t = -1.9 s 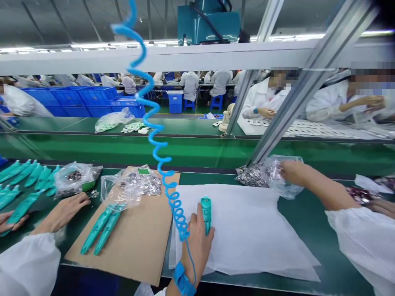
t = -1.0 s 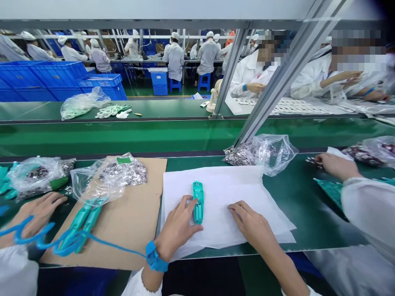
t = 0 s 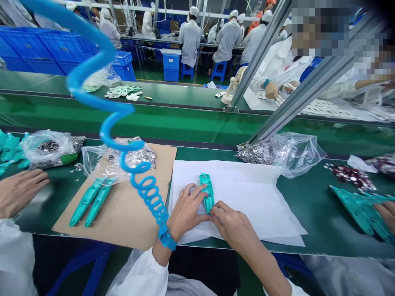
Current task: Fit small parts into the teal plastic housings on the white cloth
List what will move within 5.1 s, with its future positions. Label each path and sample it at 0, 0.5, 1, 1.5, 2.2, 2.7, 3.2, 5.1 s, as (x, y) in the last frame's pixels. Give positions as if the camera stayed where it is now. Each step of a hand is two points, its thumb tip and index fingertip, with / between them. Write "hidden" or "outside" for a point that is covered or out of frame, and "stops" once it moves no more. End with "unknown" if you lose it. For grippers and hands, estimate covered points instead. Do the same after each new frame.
teal plastic housing: (207, 192) (207, 193) (208, 194) (207, 194) (210, 199) (210, 201) (206, 194) (211, 198)
thin wooden stick tool: hidden (233, 211) (222, 185) (216, 185) (216, 186) (219, 187) hidden (226, 209)
left hand: (213, 219)/(210, 197) (215, 223)/(211, 196) (219, 219)/(211, 196) (219, 218)/(211, 196) (220, 221)/(212, 196) (220, 221)/(211, 197) (219, 217)/(210, 188) (219, 217)/(213, 197)
right hand: (215, 214)/(212, 216) (220, 202)/(217, 202) (222, 175)/(219, 172) (215, 177)/(211, 175) (217, 177)/(217, 183) (221, 177)/(219, 180) (215, 179)/(212, 183) (230, 200)/(227, 202)

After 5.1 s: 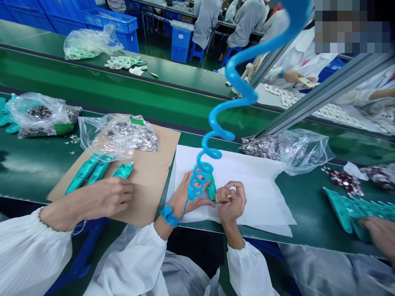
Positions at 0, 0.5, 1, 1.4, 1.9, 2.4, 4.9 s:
teal plastic housing: (210, 185) (208, 184) (206, 182) (206, 179) (216, 181) (305, 192) hidden
teal plastic housing: (120, 177) (120, 177) (120, 177) (120, 177) (120, 177) (120, 177) (200, 181)
thin wooden stick tool: (226, 197) (222, 197) (224, 197) (218, 196) hidden hidden hidden
right hand: (231, 189)/(228, 190) (227, 187)/(226, 193) (228, 188)/(226, 193) (226, 188)/(218, 193) (210, 193)/(212, 185) (286, 194)/(289, 196) (270, 146)/(270, 141)

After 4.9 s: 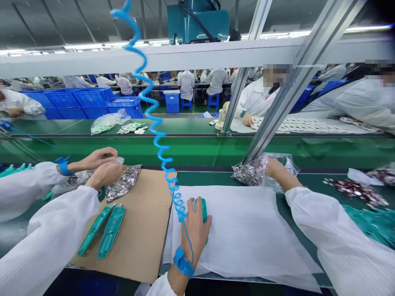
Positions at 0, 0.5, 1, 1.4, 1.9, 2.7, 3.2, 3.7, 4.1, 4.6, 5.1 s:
thin wooden stick tool: hidden hidden hidden (303, 168) hidden hidden hidden hidden (234, 225) (215, 212) (213, 211)
left hand: (206, 216)/(200, 198) (209, 249)/(209, 212) (208, 249)/(208, 213) (213, 249)/(208, 211) (216, 247)/(210, 211) (217, 250)/(209, 212) (216, 247)/(210, 213) (217, 248)/(211, 213) (217, 251)/(211, 214) (218, 252)/(207, 208) (219, 249)/(207, 207)

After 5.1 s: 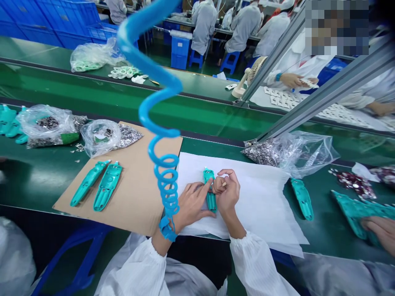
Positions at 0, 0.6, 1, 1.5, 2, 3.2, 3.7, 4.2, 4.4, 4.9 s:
thin wooden stick tool: (222, 183) (223, 185) (224, 186) (222, 187) hidden hidden (233, 199) (229, 207) (226, 209) (229, 216)
left hand: (218, 216)/(215, 179) (219, 217)/(215, 180) (218, 218)/(212, 179) (217, 217)/(213, 188) (218, 217)/(213, 188) (218, 219)/(211, 179) (220, 222)/(213, 181) (219, 217)/(215, 189) (219, 218)/(215, 190) (219, 216)/(216, 186)
right hand: (225, 176)/(222, 176) (224, 177)/(224, 182) (226, 178)/(225, 184) (225, 178)/(224, 184) (221, 179)/(220, 185) (223, 177)/(219, 183) (239, 193)/(236, 195) (235, 198)/(232, 204) (233, 198)/(230, 207) (239, 203)/(235, 213)

